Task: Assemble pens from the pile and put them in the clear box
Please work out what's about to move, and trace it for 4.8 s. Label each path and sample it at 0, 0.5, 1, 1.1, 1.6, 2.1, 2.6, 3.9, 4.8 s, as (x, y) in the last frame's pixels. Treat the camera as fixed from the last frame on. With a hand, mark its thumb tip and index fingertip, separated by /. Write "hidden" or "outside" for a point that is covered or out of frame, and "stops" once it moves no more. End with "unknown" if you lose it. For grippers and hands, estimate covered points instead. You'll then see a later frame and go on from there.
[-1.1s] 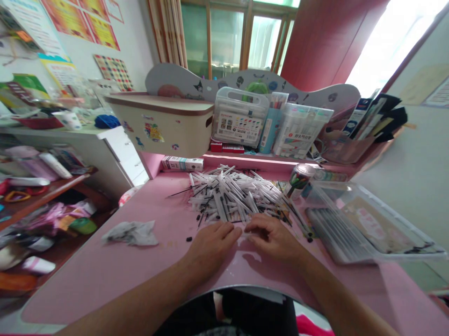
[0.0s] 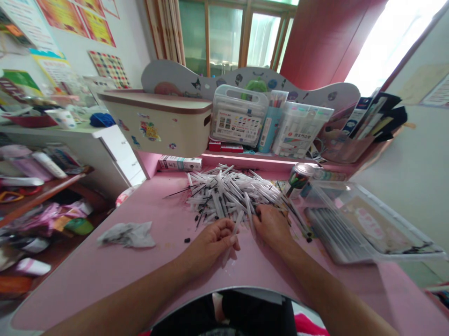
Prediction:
translucent white pen barrel: (232, 240) (234, 238) (236, 239) (236, 240) (231, 227) (214, 213) (219, 221) (233, 230) (235, 232)
thin black ink refill: (257, 214) (273, 199) (265, 206) (264, 209) (249, 198) (216, 188) hidden hidden hidden
small black pen end plug: hidden hidden hidden hidden hidden hidden (234, 231) (248, 226) (245, 228)
left hand: (240, 237)/(235, 234) (243, 242)/(241, 236) (247, 245)/(245, 239) (246, 244)/(245, 238) (235, 233)/(235, 231) (219, 214)/(217, 209) (226, 222)/(223, 219) (229, 240)/(237, 237) (228, 243)/(236, 241)
right hand: (257, 215)/(256, 219) (264, 199)/(264, 207) (259, 207)/(261, 209) (257, 210)/(260, 212) (251, 221)/(247, 202) (224, 241)/(217, 235) (236, 235)/(233, 238) (252, 229)/(247, 225) (252, 230)/(250, 232)

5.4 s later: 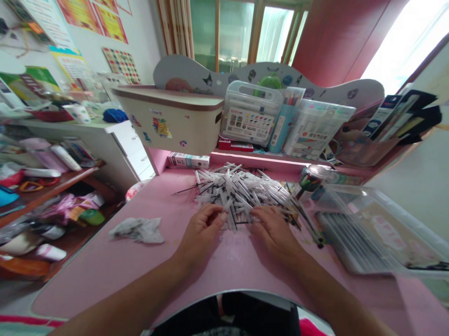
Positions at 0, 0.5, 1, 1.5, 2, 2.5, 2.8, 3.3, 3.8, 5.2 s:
translucent white pen barrel: (226, 219) (222, 224) (223, 221) (226, 216) (229, 219) (229, 220) (229, 220) (236, 224) (266, 226) hidden
small black pen end plug: hidden hidden hidden (198, 206) (202, 210) (201, 212) (201, 213) (204, 225) hidden hidden
clear pen cap: hidden hidden (242, 220) (250, 226) (254, 227) (253, 226) (253, 226) (267, 224) hidden hidden
left hand: (229, 215)/(230, 215) (229, 214)/(226, 214) (230, 217)/(223, 217) (221, 208)/(217, 211) (229, 212)/(227, 215) (232, 216)/(228, 217) (232, 216)/(228, 218) (238, 226)/(241, 222) (243, 242)/(245, 241) (230, 225)/(232, 228)
right hand: (254, 222)/(248, 217) (242, 228)/(235, 223) (248, 226)/(240, 223) (254, 229)/(248, 227) (253, 230)/(250, 230) (252, 227)/(253, 229) (252, 228)/(253, 230) (264, 225)/(264, 222) (269, 235)/(260, 228) unknown

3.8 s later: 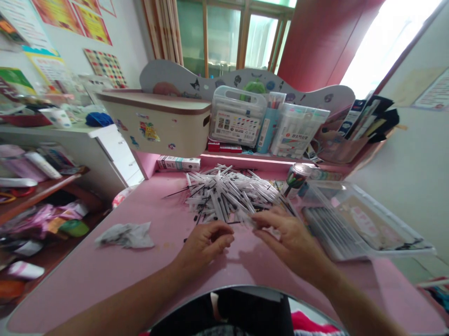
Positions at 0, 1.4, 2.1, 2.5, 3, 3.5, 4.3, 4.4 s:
translucent white pen barrel: hidden (293, 214) (288, 210) (244, 219) (225, 226) (215, 225) (217, 226) (221, 222)
left hand: (233, 239)/(235, 238) (220, 224)/(223, 227) (222, 225)/(224, 231) (231, 231)/(233, 224) (226, 221)/(228, 222) (221, 216)/(218, 218) (225, 220)/(222, 222) (226, 224)/(226, 224)

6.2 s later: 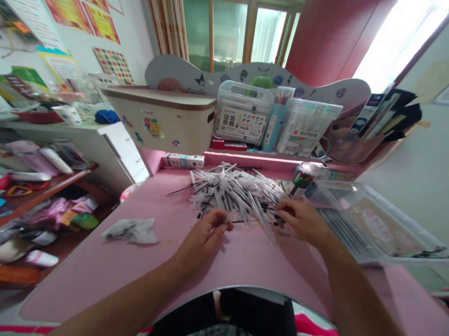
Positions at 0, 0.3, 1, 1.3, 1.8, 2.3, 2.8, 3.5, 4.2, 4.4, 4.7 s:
translucent white pen barrel: (223, 231) (226, 235) (238, 231) (237, 232) (237, 231) (237, 231) (237, 230) (236, 231) (215, 222) stops
small black pen end plug: hidden (275, 222) (255, 226) (253, 226) (251, 226) hidden hidden hidden hidden hidden hidden
left hand: (228, 226)/(230, 227) (229, 228)/(233, 229) (230, 235)/(238, 231) (229, 235)/(237, 232) (229, 234)/(238, 230) (228, 235)/(238, 231) (228, 236)/(238, 232) (228, 237)/(238, 233) (220, 213)/(218, 211) stops
right hand: (278, 212)/(280, 216) (278, 223)/(276, 226) (256, 231)/(259, 224) (254, 230)/(258, 225) (253, 227)/(250, 225) (252, 222)/(257, 234) (253, 224)/(253, 229) (254, 228)/(256, 235) (259, 214)/(253, 213) (242, 221)/(237, 218) (236, 229)/(231, 225)

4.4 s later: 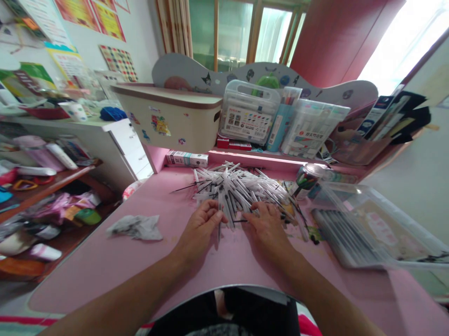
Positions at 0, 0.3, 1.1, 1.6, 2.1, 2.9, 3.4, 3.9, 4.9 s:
translucent white pen barrel: (219, 221) (221, 220) (222, 218) (227, 222) (225, 214) (225, 217) (229, 228) (374, 186) hidden
small black pen end plug: hidden hidden hidden hidden (197, 206) (197, 212) (212, 219) (366, 152) hidden
clear pen cap: hidden hidden (249, 219) (256, 218) (250, 221) (249, 222) (308, 218) (381, 214) hidden
left hand: (225, 212)/(222, 209) (227, 213)/(223, 210) (228, 213)/(221, 210) (233, 218)/(226, 217) (227, 211)/(222, 210) (232, 217)/(230, 215) (240, 234)/(237, 229) (233, 223)/(229, 212) (229, 217)/(225, 211)
right hand: (246, 221)/(241, 218) (239, 228)/(234, 224) (249, 221)/(242, 216) (253, 217)/(259, 218) (249, 218)/(252, 220) (248, 218)/(251, 222) (243, 237)/(238, 237) (365, 195)/(363, 192) unknown

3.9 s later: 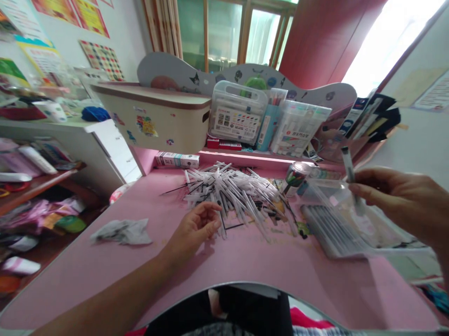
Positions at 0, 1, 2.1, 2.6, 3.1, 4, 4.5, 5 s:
translucent white pen barrel: hidden hidden (201, 207) (203, 218) (207, 226) (221, 230) (221, 226) (207, 212)
thin black ink refill: hidden hidden hidden hidden (227, 219) (254, 205) (247, 208) (208, 187)
left hand: (223, 222)/(219, 212) (219, 217)/(216, 211) (216, 211)/(212, 211) (211, 205)/(209, 203) (214, 209)/(217, 211) (231, 235)/(234, 234) (226, 231)/(230, 233) (213, 213)/(217, 211)

